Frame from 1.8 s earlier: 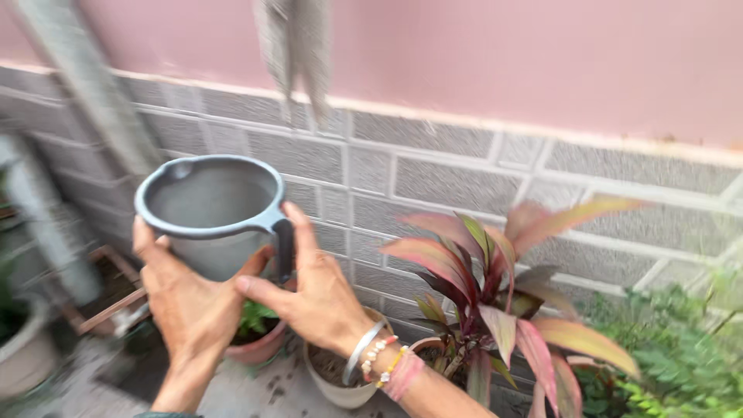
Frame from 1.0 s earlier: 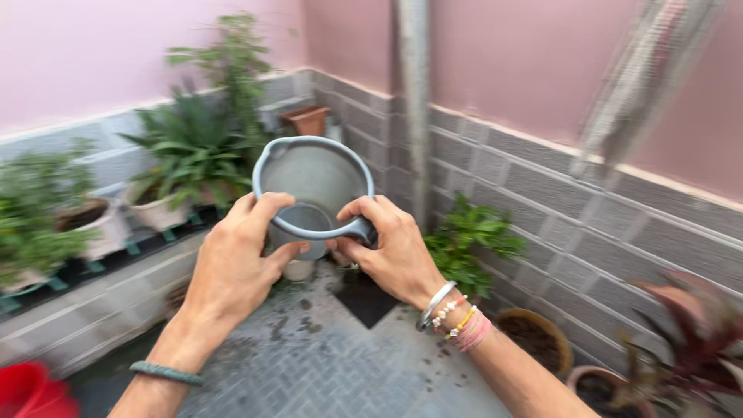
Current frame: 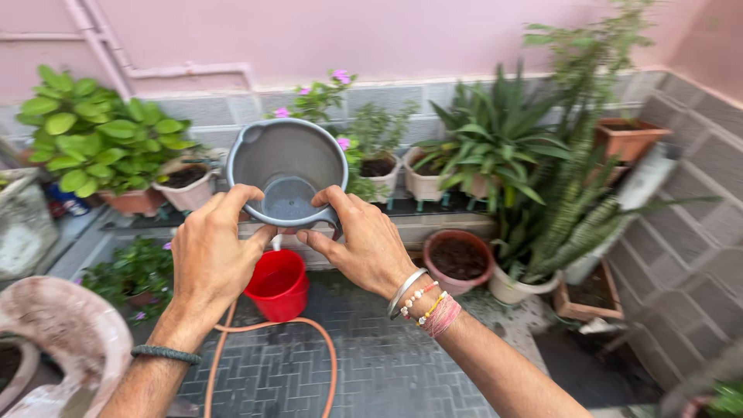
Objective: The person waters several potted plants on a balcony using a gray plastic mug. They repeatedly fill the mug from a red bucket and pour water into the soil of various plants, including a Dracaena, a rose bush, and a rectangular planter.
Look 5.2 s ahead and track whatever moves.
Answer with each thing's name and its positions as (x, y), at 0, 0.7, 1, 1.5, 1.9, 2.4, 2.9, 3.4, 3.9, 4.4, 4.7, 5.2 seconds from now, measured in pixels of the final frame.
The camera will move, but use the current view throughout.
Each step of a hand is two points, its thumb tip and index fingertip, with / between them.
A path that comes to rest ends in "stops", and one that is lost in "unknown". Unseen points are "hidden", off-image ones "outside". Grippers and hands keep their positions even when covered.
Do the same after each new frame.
gray plastic mug: (287, 174) (152, 129) (152, 150) (190, 229) (204, 263) (225, 281) (244, 290) (267, 293) (262, 301) (239, 298) (228, 281) (186, 233)
left hand: (277, 228)/(257, 200) (145, 166)/(134, 144) (141, 177)/(132, 153) (177, 254)/(159, 235) (193, 287)/(176, 269) (211, 299)/(199, 284) (221, 300)/(214, 284) (222, 297)/(220, 280) (220, 296)/(216, 278) (210, 294)/(204, 276) (202, 288)/(195, 269) (170, 246)/(168, 234)
right hand: (300, 239)/(320, 206) (155, 168)/(179, 151) (155, 176)/(173, 168) (196, 246)/(201, 240) (213, 279)/(216, 273) (234, 296)/(236, 290) (251, 299)/(253, 292) (256, 306)/(253, 301) (257, 308)/(255, 306) (245, 311)/(249, 303) (235, 296)/(240, 288) (191, 248)/(197, 239)

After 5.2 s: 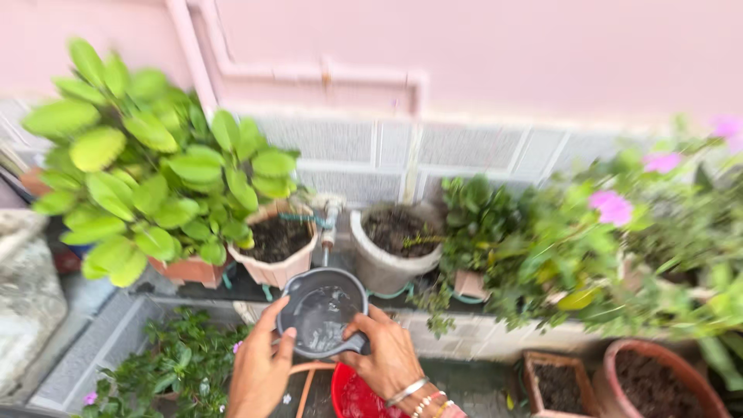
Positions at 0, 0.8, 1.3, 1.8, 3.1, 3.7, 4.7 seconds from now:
gray plastic mug: (323, 312) (234, 171) (92, 111) outside (42, 165) (41, 168) (120, 156)
left hand: (292, 333)/(285, 301) (232, 223)/(218, 181) (114, 152)/(63, 130) outside (15, 180)/outside (21, 182)/outside (104, 174)/(89, 145)
right hand: (340, 358)/(350, 337) (241, 213)/(266, 196) (113, 145)/(146, 121) (32, 83)/(48, 103) (104, 157)/(90, 160) (105, 155)/(95, 161) (159, 146)/(151, 155)

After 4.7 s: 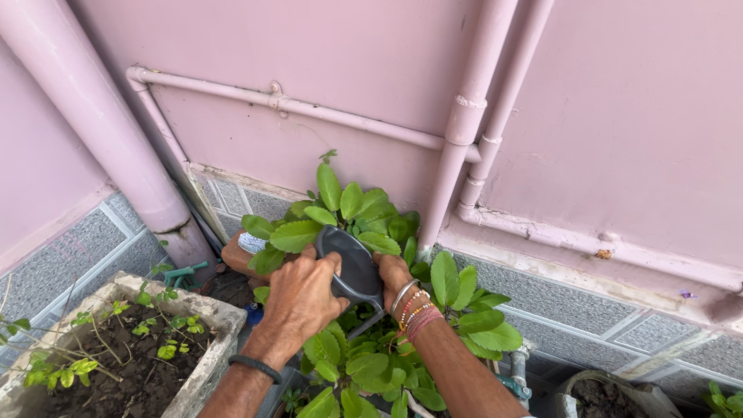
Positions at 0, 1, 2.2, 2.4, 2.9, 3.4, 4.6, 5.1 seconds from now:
gray plastic mug: (348, 269) (160, 357) (117, 379) (114, 374) (73, 397) outside (193, 326) (159, 318)
left hand: (345, 305)/(336, 266) (168, 416)/(120, 400) outside/(84, 401) outside/(78, 393) outside outside (101, 396)/(127, 373) (120, 376)/(123, 372)
right hand: (377, 253)/(364, 259) (211, 266)/(185, 284) (166, 343)/(143, 349) (168, 330)/(145, 345) (138, 344)/(119, 360) (83, 379)/(70, 396) (196, 354)/(217, 319) (179, 354)/(182, 315)

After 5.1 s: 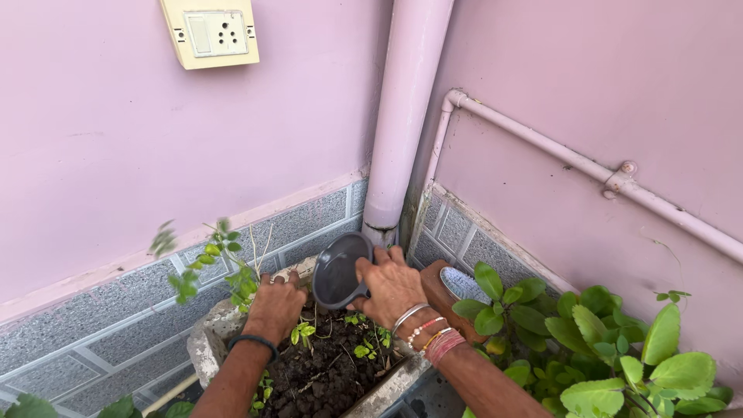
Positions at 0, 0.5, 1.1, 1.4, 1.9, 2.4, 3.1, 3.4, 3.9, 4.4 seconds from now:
gray plastic mug: (348, 272) (354, 275) (368, 257) (352, 259) (369, 272) (366, 295) (266, 322) (237, 339) (248, 334) (267, 323)
left hand: (292, 304)/(292, 302) (298, 305)/(305, 304) (310, 309)/(320, 301) (315, 312)/(321, 292) (327, 318)/(331, 293) (319, 325)/(325, 314) (232, 352)/(241, 346) (206, 368)/(210, 356) (217, 351)/(229, 341) (253, 343)/(259, 337)
right hand: (353, 312)/(366, 278) (364, 308)/(372, 280) (366, 288)/(382, 261) (353, 291)/(366, 264) (373, 306)/(385, 278) (378, 333)/(389, 302) (285, 361)/(292, 324) (261, 372)/(264, 339) (266, 371)/(277, 330) (289, 361)/(292, 325)

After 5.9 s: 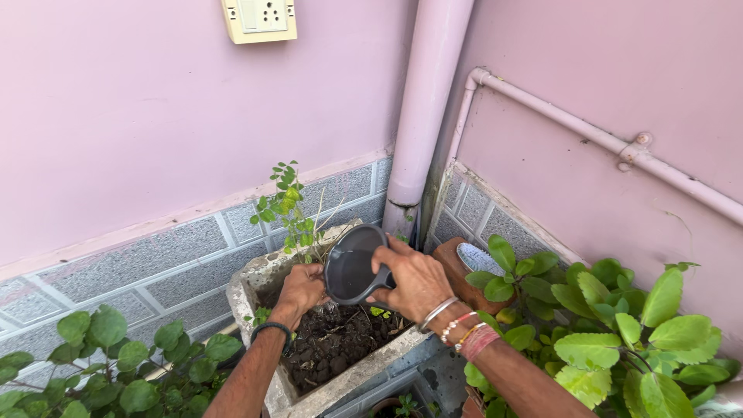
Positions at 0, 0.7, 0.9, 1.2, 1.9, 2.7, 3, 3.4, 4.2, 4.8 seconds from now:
gray plastic mug: (359, 267) (404, 263) (411, 260) (416, 263) (431, 261) (437, 262) (432, 264) (418, 252) (397, 237) (402, 237)
left hand: (329, 284)/(336, 279) (367, 281)/(373, 277) (368, 279)/(373, 273) (367, 275)/(373, 271) (378, 277)/(385, 275) (373, 270)/(379, 266) (364, 275)/(377, 265) (342, 266)/(349, 251) (345, 271)/(356, 260) (341, 285)/(354, 268)
right hand: (370, 302)/(378, 268) (422, 297)/(425, 266) (425, 295)/(433, 264) (432, 297)/(437, 267) (440, 295)/(450, 267) (447, 294)/(454, 266) (436, 292)/(452, 264) (422, 283)/(434, 254) (406, 265)/(410, 236) (402, 256)/(421, 233)

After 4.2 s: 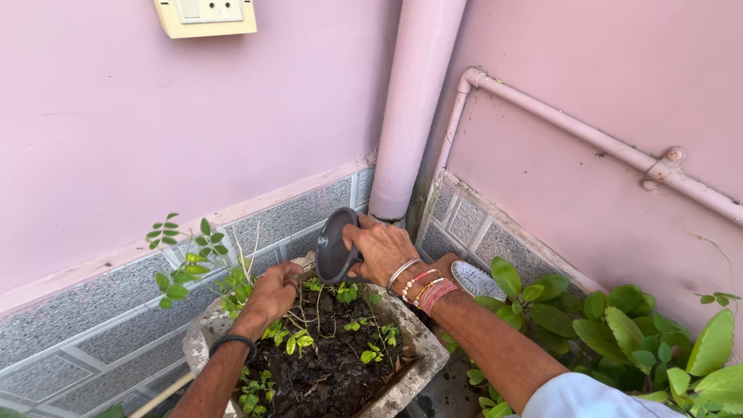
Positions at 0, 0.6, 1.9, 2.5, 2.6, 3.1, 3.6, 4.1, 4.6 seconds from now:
gray plastic mug: (340, 247) (343, 248) (233, 292) (231, 306) (235, 310) (243, 349) outside outside outside
left hand: (290, 288)/(302, 273) (287, 305)/(300, 283) (211, 324)/(220, 316) (211, 328)/(226, 321) (210, 330)/(225, 322) (199, 331)/(213, 323) (208, 372)/(229, 369) outside outside
right hand: (353, 276)/(354, 245) (346, 269)/(363, 240) (252, 322)/(253, 286) (259, 339)/(256, 304) (256, 343)/(258, 307) (260, 385)/(285, 338) outside/(319, 410) outside outside

